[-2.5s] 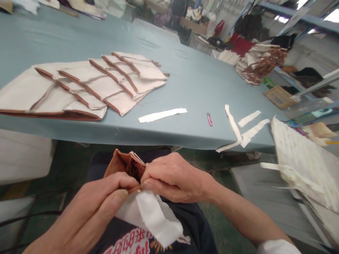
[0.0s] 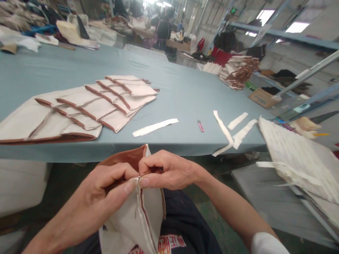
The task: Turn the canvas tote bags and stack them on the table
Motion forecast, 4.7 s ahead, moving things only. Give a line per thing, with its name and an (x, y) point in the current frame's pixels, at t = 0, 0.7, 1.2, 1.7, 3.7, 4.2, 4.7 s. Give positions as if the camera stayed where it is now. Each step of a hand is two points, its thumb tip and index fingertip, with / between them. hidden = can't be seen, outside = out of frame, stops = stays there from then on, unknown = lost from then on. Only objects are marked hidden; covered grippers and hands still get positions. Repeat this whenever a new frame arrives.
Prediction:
cream canvas tote bag with brown lining: (135, 203) (133, 210) (133, 213) (138, 213) (126, 208) (168, 216) (146, 202)
left hand: (138, 181)/(132, 199) (133, 185)/(130, 202) (126, 185)/(132, 190) unknown
right hand: (129, 199)/(150, 182) (138, 190)/(145, 189) (141, 186)/(145, 186) (134, 188)/(140, 187) (144, 193)/(155, 172) (137, 199)/(152, 191) (140, 179)/(146, 177)

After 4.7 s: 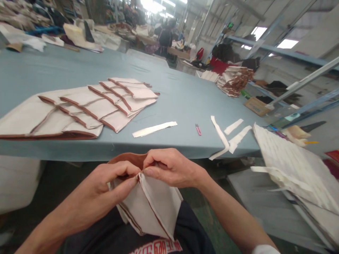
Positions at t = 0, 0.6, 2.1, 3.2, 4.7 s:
cream canvas tote bag with brown lining: (146, 198) (148, 200) (140, 204) (140, 203) (141, 199)
left hand: (138, 176)/(140, 185) (137, 180)/(138, 190) (126, 180)/(120, 193) unknown
right hand: (141, 176)/(146, 174) (137, 190)/(145, 182) (137, 171)/(141, 179) (139, 182)/(141, 184) (143, 188)/(144, 193)

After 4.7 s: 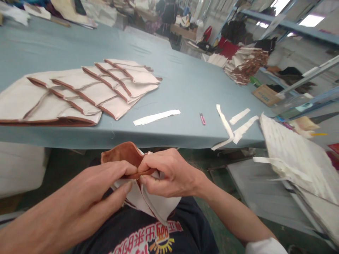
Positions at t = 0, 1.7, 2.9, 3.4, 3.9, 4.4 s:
cream canvas tote bag with brown lining: (143, 188) (152, 197) (147, 188) (150, 189) (149, 193) (142, 195)
left hand: (127, 183)/(133, 179) (129, 180)/(123, 179) (139, 162)/(139, 179) (137, 165)/(139, 178) (134, 164)/(138, 179) (130, 169)/(133, 183)
right hand: (145, 177)/(146, 181) (129, 209)/(152, 178) (140, 172)/(150, 169) (145, 170)/(153, 169) (141, 173)/(152, 169) (138, 175)/(146, 175)

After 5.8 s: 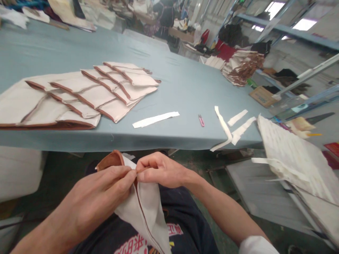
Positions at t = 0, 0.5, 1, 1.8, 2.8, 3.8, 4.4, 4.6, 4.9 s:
right hand: (136, 182)/(141, 180) (145, 186)/(147, 187) (137, 187)/(143, 187) (143, 193)/(145, 194) (124, 201)/(144, 191) (127, 192)/(143, 189) (134, 177)/(141, 182) (135, 175)/(143, 177) (141, 173)/(146, 176)

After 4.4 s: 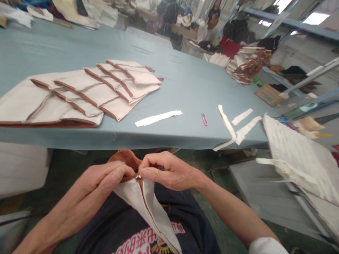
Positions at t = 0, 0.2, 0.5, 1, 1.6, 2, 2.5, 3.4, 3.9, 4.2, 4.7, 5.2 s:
cream canvas tote bag with brown lining: (142, 198) (146, 197) (147, 197) (148, 198) (152, 197) (147, 193) (144, 191) (137, 186) (134, 184) (130, 182) (126, 179) (123, 174)
left hand: (127, 169)/(132, 189) (138, 167)/(125, 192) (136, 177)/(124, 194) (137, 190)/(120, 217) (125, 168)/(121, 194) (130, 169)/(132, 193) (134, 181)/(128, 195) (129, 176)/(131, 177) (122, 177)/(128, 174) (124, 178)/(126, 181) (124, 172)/(124, 183) (125, 168)/(128, 184)
right hand: (137, 176)/(144, 181) (138, 174)/(146, 176) (144, 173)/(149, 175) (153, 156)/(164, 167) (144, 151)/(165, 158) (139, 145)/(156, 156) (131, 149)/(145, 156) (129, 181)/(134, 179) (130, 179)/(132, 177) (127, 179)/(131, 177) (127, 182)/(130, 178) (124, 189)/(134, 179)

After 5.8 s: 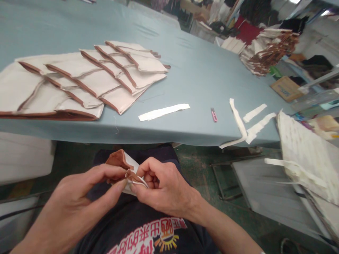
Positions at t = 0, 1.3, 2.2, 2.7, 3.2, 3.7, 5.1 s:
cream canvas tote bag with brown lining: (127, 176) (130, 181) (132, 179) (130, 180) (128, 187) (128, 189) (124, 188)
left hand: (124, 183)/(126, 179) (101, 171)/(107, 169) (130, 185)/(140, 191) (126, 188)/(136, 197) unknown
right hand: (129, 189)/(139, 183) (140, 190)/(145, 187) (137, 197)/(146, 190) (137, 200)/(144, 193) (128, 212)/(141, 198) (130, 206)/(142, 196) (123, 218)/(139, 206)

